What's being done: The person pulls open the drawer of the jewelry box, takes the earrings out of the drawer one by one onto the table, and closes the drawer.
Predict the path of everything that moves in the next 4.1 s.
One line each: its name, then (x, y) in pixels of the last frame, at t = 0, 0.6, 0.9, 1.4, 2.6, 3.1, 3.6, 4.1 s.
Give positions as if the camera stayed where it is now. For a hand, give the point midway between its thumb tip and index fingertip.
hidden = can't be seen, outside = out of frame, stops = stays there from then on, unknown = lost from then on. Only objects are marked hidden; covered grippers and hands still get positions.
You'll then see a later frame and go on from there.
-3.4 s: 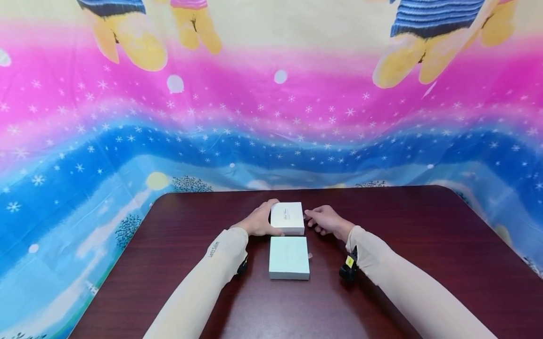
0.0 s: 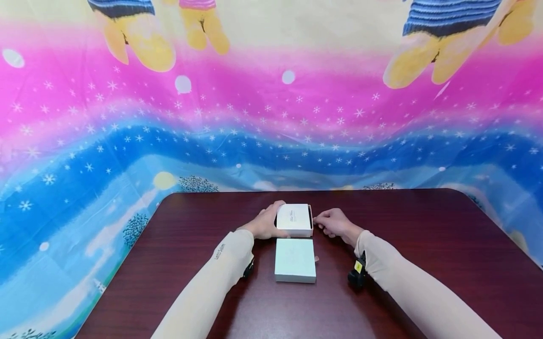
right hand: (317, 222) (318, 223) (319, 223) (321, 223) (324, 222) (325, 222) stops

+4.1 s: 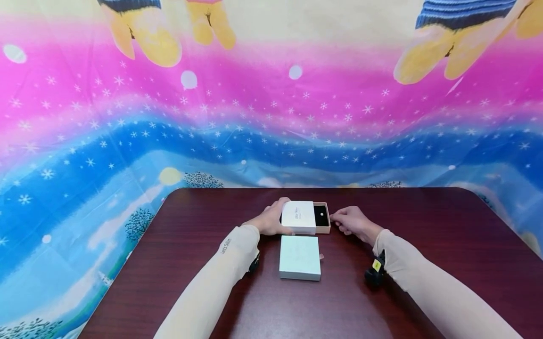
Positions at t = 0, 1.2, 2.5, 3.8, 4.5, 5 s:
right hand: (335, 220) (337, 219) (338, 220) (346, 221) stops

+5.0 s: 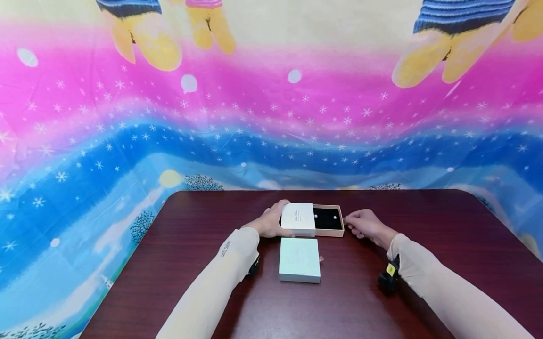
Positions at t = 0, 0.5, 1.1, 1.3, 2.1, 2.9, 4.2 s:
right hand: (348, 223) (350, 223) (349, 223) (349, 221) (355, 215) (353, 209) (336, 211)

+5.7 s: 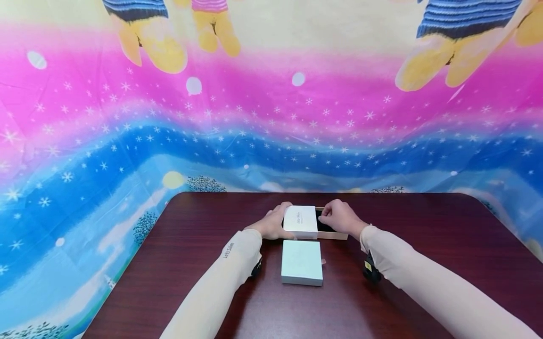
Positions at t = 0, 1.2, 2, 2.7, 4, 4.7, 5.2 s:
small pearl earring: hidden hidden hidden (324, 215) (338, 209) (349, 207) (356, 207)
right hand: (324, 221) (325, 223) (326, 222) (328, 217) (342, 211) (354, 208) (360, 208)

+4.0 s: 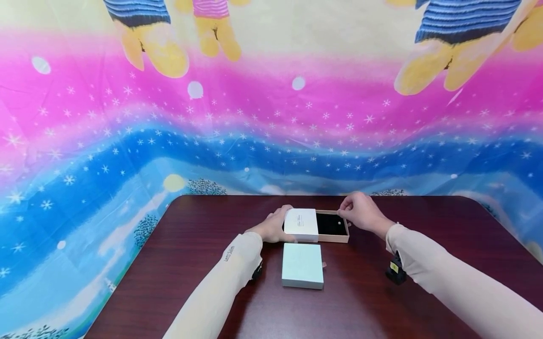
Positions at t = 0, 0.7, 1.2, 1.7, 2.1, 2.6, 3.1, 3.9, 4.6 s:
small pearl earring: (339, 212) (349, 209) (356, 209) (362, 212) (366, 216) (366, 219) stops
right hand: (343, 213) (354, 211) (360, 211) (366, 214) (371, 218) (370, 220) (370, 220) stops

